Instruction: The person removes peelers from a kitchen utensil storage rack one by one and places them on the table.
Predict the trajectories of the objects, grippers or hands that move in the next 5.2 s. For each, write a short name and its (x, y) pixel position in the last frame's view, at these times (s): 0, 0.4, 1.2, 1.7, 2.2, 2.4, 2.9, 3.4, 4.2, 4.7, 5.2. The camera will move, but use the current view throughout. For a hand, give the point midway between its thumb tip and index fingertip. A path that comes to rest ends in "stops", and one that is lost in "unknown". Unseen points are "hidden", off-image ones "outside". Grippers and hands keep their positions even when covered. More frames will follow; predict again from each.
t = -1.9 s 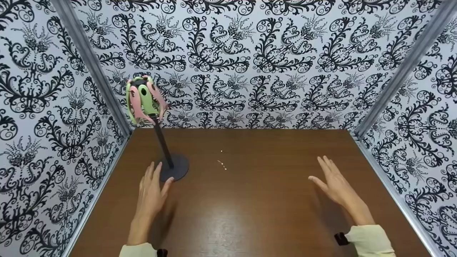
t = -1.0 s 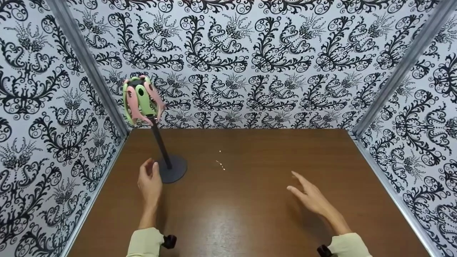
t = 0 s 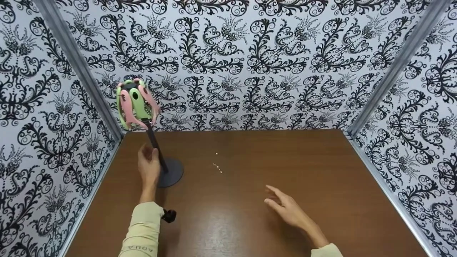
black utensil rack with round base: (150, 133) (150, 133) (152, 133) (157, 135) (164, 138) (167, 141) (173, 146) (180, 150) (195, 156) (202, 161) (207, 166)
pink peeler: (151, 104) (151, 104) (154, 104) (159, 107) (166, 112) (168, 113) (175, 117) (183, 121) (200, 129) (210, 134) (215, 138)
left hand: (151, 149) (159, 147) (162, 148) (168, 151) (176, 157) (178, 158) (183, 163) (190, 166) (204, 172) (210, 177) (215, 180)
right hand: (267, 195) (252, 197) (240, 201) (239, 198) (242, 194) (244, 191) (248, 188) (252, 184) (258, 173) (257, 163) (251, 152)

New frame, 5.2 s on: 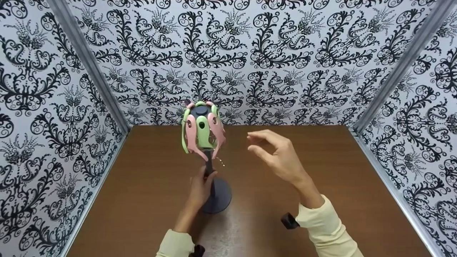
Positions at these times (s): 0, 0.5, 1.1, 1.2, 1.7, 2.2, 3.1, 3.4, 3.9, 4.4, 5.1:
pink peeler: (216, 131) (218, 134) (218, 136) (219, 135) (218, 137) (219, 137) (224, 139) (227, 140) (232, 140) (237, 140) (250, 138)
right hand: (249, 144) (237, 136) (224, 135) (221, 136) (219, 139) (218, 142) (223, 142) (226, 142) (228, 141) (232, 139) (245, 138)

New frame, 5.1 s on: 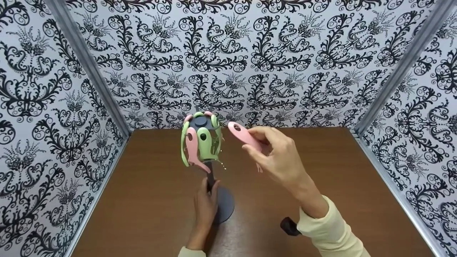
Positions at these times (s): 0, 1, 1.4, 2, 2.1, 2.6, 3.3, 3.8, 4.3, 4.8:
pink peeler: (252, 142) (281, 142) (289, 141) (297, 140) (299, 140) (307, 140) (310, 143) (315, 147) (322, 152) (326, 158)
right hand: (248, 142) (275, 141) (283, 139) (293, 138) (294, 138) (304, 138) (308, 142) (314, 145) (322, 151) (326, 156)

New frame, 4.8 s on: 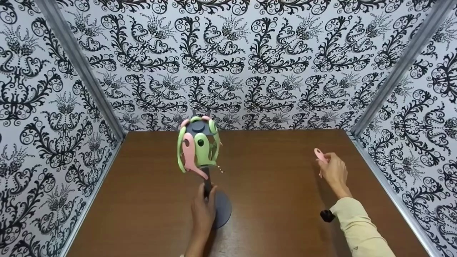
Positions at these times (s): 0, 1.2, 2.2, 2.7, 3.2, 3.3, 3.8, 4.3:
pink peeler: (323, 161) (321, 170) (317, 172) (317, 172) (317, 173) (317, 173) (317, 172) (320, 177)
right hand: (323, 159) (320, 170) (317, 172) (317, 172) (318, 172) (318, 171) (318, 164) (314, 149)

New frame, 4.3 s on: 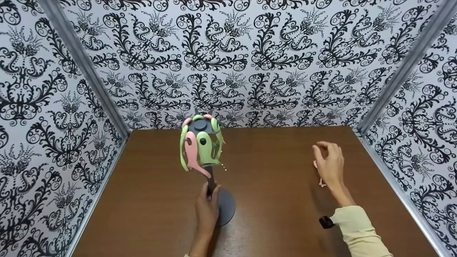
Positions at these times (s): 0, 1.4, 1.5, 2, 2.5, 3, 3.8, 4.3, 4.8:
right hand: (318, 147) (276, 139) (273, 140) (257, 140) (240, 141) (238, 141) (224, 142) (218, 143) (217, 142)

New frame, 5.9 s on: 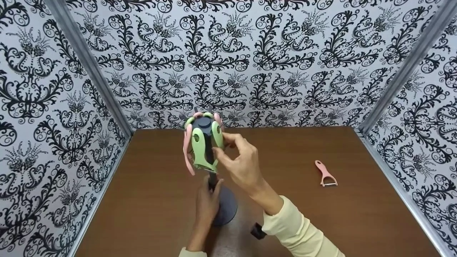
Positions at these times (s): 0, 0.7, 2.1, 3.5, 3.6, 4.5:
green peeler: (218, 140) (222, 141) (221, 139) (234, 143) (234, 143) (244, 140)
right hand: (217, 145) (221, 146) (219, 142) (232, 143) (233, 142) (242, 140)

